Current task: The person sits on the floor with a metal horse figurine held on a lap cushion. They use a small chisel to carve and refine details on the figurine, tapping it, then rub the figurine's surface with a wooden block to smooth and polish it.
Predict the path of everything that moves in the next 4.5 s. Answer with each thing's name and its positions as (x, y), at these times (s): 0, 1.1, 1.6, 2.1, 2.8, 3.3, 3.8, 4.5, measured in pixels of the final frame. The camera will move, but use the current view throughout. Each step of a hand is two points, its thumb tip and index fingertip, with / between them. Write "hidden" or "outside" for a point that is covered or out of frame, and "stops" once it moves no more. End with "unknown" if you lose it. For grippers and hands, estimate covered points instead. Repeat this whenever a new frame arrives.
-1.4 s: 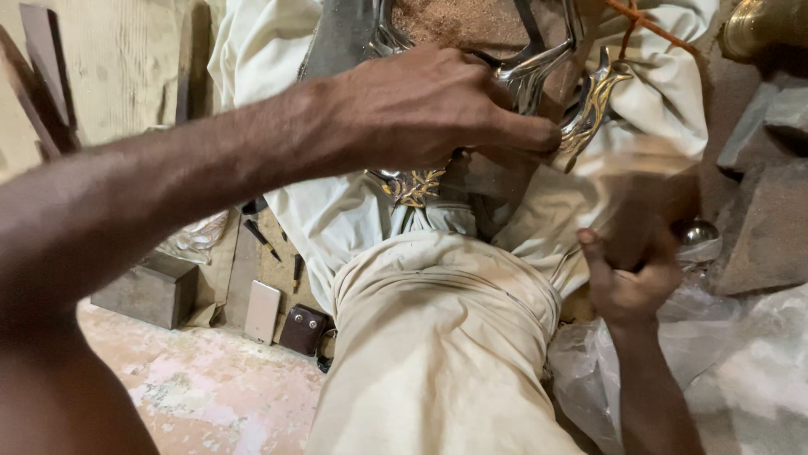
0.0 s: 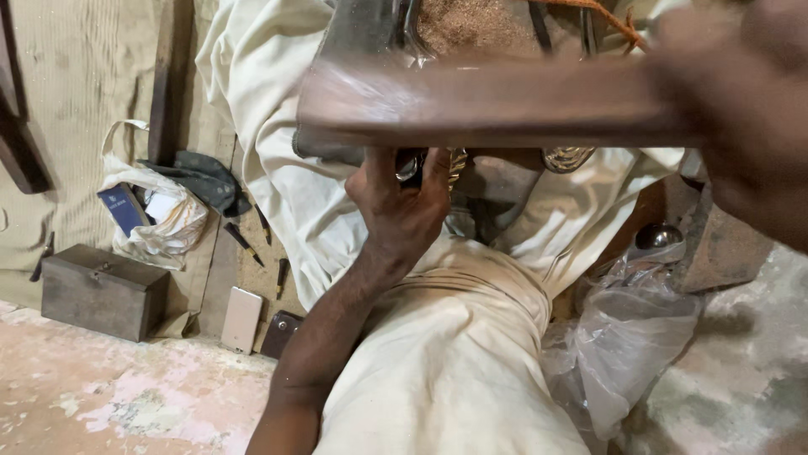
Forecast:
wooden block mallet: (530, 104) (557, 78) (638, 125) (678, 170) (573, 229) (600, 226) (645, 234) (637, 172)
small metal chisel: hidden hidden (511, 94) (538, 131) (525, 190) (540, 164) (538, 163) (528, 138)
left hand: (443, 140)/(412, 118) (441, 132)/(433, 103) (468, 136)/(517, 79) (482, 144)/(552, 106) (509, 160)/(555, 174) (523, 158)/(559, 161) (513, 152)/(554, 149) (479, 129)/(570, 107)
right hand: (659, 103)/(680, 23) (691, 111)/(681, 24) (647, 192)/(680, 133) (582, 214)/(620, 182) (554, 240)/(577, 235) (558, 237)/(598, 226) (568, 243)/(597, 233) (597, 223)/(650, 200)

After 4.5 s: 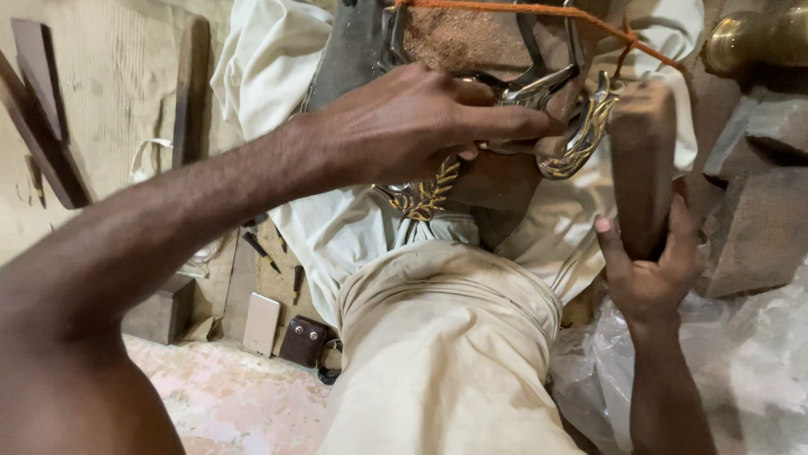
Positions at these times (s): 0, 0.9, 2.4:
wooden block mallet: (643, 174) (596, 226) hidden
small metal chisel: (515, 147) (507, 165) (455, 90)
left hand: (467, 139)/(554, 115) (497, 164)/(547, 157) (430, 122)/(450, 61)
right hand: (603, 227)/(657, 203) (558, 240)/(604, 227) unknown

